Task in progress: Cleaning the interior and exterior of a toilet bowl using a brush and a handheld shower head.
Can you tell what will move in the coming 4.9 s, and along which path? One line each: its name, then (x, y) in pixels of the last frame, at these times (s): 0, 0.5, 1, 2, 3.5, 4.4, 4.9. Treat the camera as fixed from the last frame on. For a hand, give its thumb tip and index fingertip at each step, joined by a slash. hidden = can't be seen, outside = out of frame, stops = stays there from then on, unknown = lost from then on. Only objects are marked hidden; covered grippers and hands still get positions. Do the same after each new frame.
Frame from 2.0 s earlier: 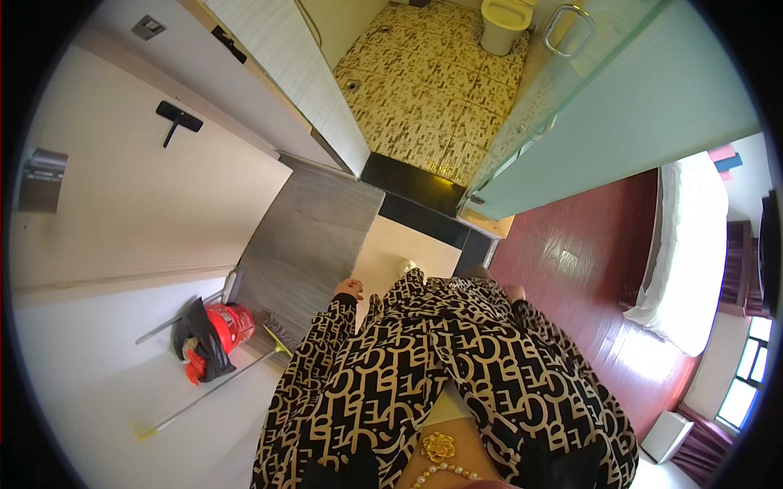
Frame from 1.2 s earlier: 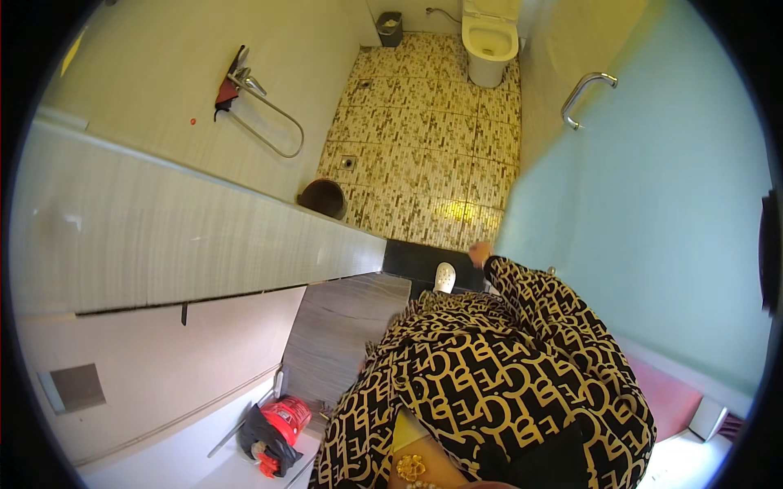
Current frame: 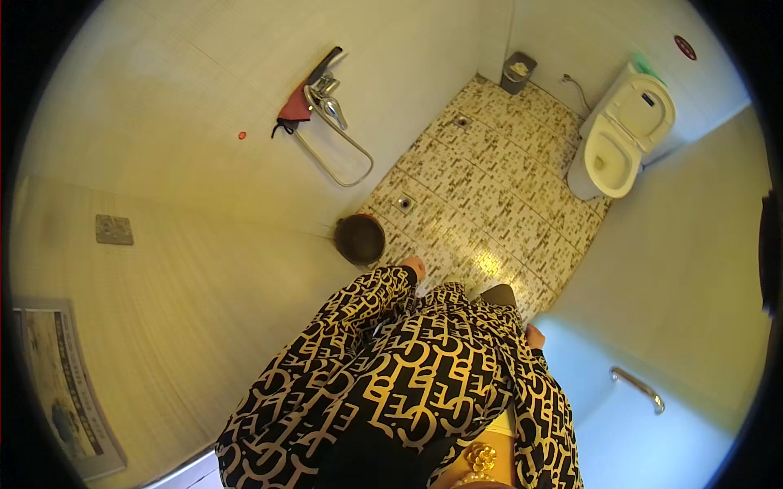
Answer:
white handheld shower head: (335, 61) (335, 61) (335, 61) (335, 61) (420, 88) (478, 100) (472, 105)
red and black cloth: (297, 104) (297, 104) (297, 104) (313, 78) (378, 84) (304, 92) (312, 99)
left hand: (419, 271)/(416, 275) (383, 256)/(379, 255) (298, 132)/(291, 124) (309, 112)/(297, 103) (377, 112)/(376, 108) (310, 123)/(303, 108) (298, 108)/(294, 100)
right hand: (524, 324)/(522, 323) (531, 259)/(535, 262) (525, 161)/(524, 163) (492, 213)/(492, 216) (400, 103)/(397, 112) (448, 120)/(449, 121) (448, 122)/(451, 125)

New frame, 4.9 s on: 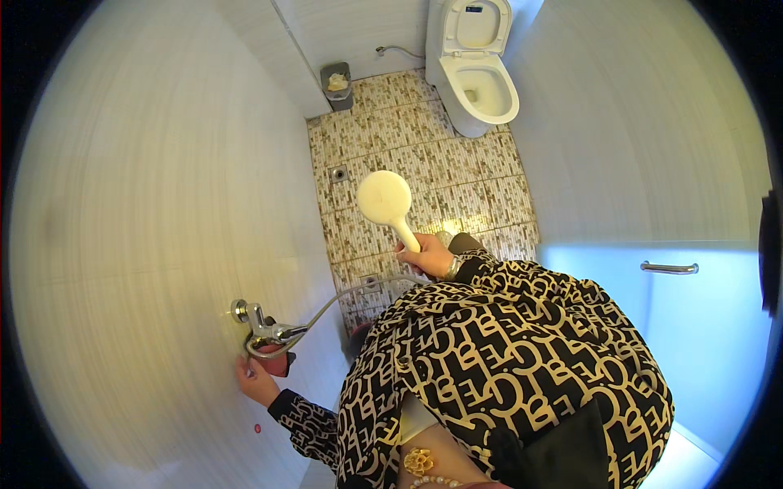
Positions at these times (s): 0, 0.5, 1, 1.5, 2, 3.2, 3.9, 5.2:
white handheld shower head: (389, 207) (427, 133) (475, 84) (546, 86) (549, 79) (474, 62) (441, 18) (434, 21)
red and black cloth: (274, 361) (293, 304) stops
left hand: (254, 358)/(241, 353) (256, 311)/(247, 309) (270, 343)/(275, 350) (266, 314)/(271, 321) (279, 305)/(286, 310) (492, 99)/(485, 96) (448, 42)/(443, 46) (439, 19)/(431, 22)
right hand: (399, 255)/(401, 252) (421, 177)/(420, 176) (460, 113)/(459, 113) (515, 104)/(517, 104) (520, 100)/(521, 99) (498, 72)/(499, 67) (453, 86)/(452, 80) outside

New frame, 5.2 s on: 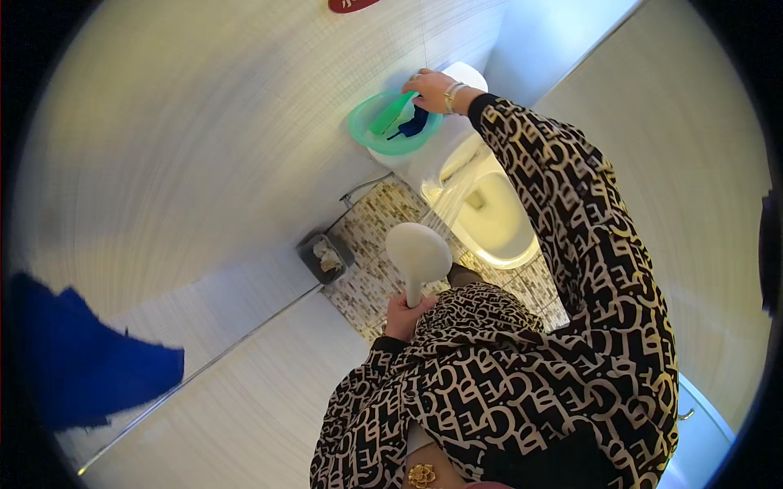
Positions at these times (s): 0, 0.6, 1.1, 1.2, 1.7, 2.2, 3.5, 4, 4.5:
white handheld shower head: (417, 259) (421, 262) (428, 245) (390, 258) (401, 271) (424, 286) (454, 307) (472, 299) (467, 253)
green scrub brush: (391, 114) (390, 103) (573, 311) (547, 340) (540, 291) (510, 282) (484, 263) (489, 259) (514, 243)
left hand: (432, 298)/(424, 305) (438, 302)/(432, 308) (447, 298)/(444, 293) (423, 304)/(419, 300) (421, 312)/(421, 310) (438, 320)/(435, 325) (462, 333)/(461, 334) (478, 316)/(476, 313) (472, 291)/(469, 296)
right hand: (416, 97)/(406, 90) (414, 95)/(408, 88) (570, 303)/(574, 303) (547, 331)/(552, 333) (540, 290)/(541, 289) (524, 288)/(527, 280) (514, 264)/(518, 258) (529, 261)/(530, 254) (549, 223)/(552, 216)

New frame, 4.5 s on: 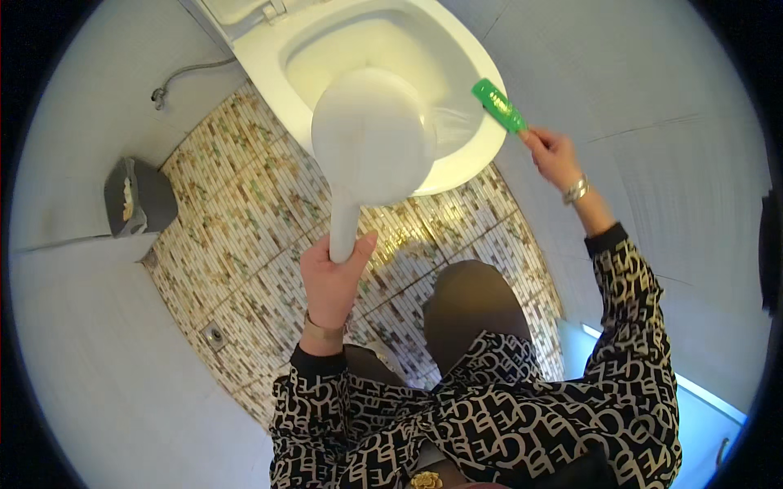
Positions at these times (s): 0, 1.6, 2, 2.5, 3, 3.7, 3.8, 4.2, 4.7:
white handheld shower head: (367, 153) (387, 91) (387, 88) (382, 99) (326, 133) (320, 161) (326, 165) (301, 184) (274, 198)
green scrub brush: (503, 110) (462, 41) (458, 56) (441, 31) (420, 53) (366, 65) (336, 74) (386, 56) (394, 53)
left hand: (372, 239)/(361, 253) (408, 192)/(408, 178) (410, 201)/(389, 164) (405, 200)/(383, 168) (382, 198)/(359, 179) (366, 217)/(353, 206) (375, 211)/(361, 200) (365, 214)/(363, 208) (339, 225)/(339, 210)
right hand: (517, 139)/(515, 136) (487, 50)/(472, 42) (487, 63)/(479, 58) (467, 48)/(453, 43) (436, 63)/(425, 48) (393, 72)/(378, 59) (377, 70)/(360, 58) (415, 65)/(404, 50) (407, 69)/(401, 54)

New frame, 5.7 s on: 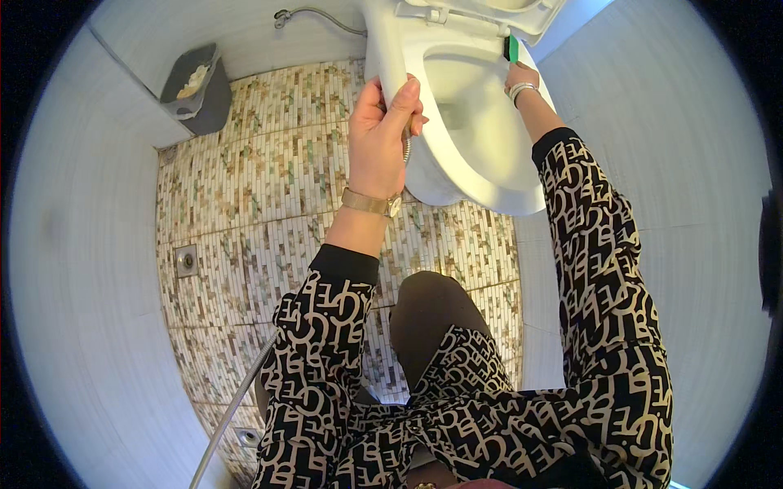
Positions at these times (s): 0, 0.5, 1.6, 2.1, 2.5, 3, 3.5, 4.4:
white handheld shower head: (382, 24) (367, 15) (420, 30) (441, 44) (431, 55) (397, 45) (433, 49) (438, 54)
green scrub brush: (513, 50) (433, 29) (486, 60) (537, 90) (494, 123) (438, 79) (455, 120) (449, 71)
left hand: (411, 84)/(417, 82) (397, 85)/(399, 86) (419, 113)/(417, 118) (443, 125)/(439, 124) (458, 125)/(453, 127) (409, 117)/(407, 119) (418, 123)/(412, 124) (414, 131)/(408, 132)
right hand: (505, 59)/(507, 57) (442, 49)/(442, 39) (483, 78)/(485, 72) (552, 105)/(548, 97) (535, 117)/(538, 115) (436, 69)/(438, 69) (468, 130)/(474, 141) (458, 91)/(455, 83)

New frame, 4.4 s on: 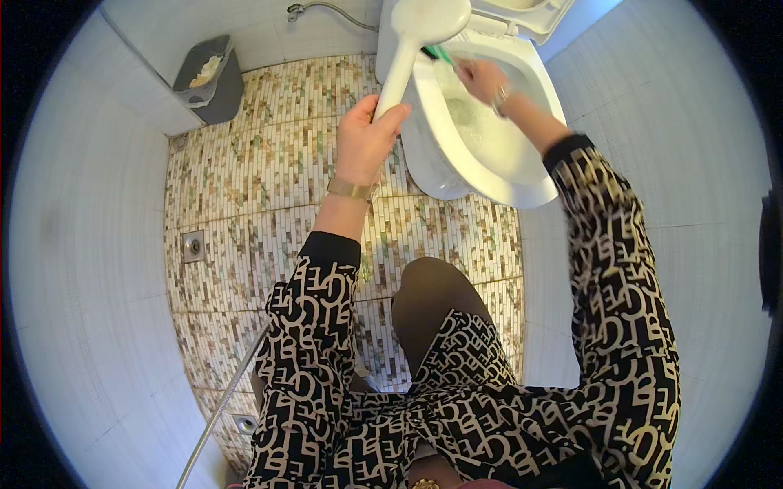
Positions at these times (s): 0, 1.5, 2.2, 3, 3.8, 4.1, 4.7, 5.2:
white handheld shower head: (422, 31) (436, 42) (461, 36) (452, 32) (424, 29) (406, 30) (423, 44) (487, 82)
green scrub brush: (440, 55) (439, 62) (544, 78) (548, 90) (501, 53) (491, 86) (455, 119) (520, 173)
left hand: (399, 107)/(394, 109) (427, 119)/(421, 118) (441, 118)/(436, 117) (443, 113)/(438, 112) (430, 106)/(426, 106) (412, 109)/(407, 109) (415, 122)/(410, 121) (437, 142)/(433, 138)
right hand: (449, 74)/(447, 67) (461, 77)/(459, 72) (546, 101)/(547, 97) (551, 107)/(552, 108) (494, 77)/(496, 74) (492, 83)/(489, 88) (464, 122)/(469, 132) (527, 181)/(535, 185)

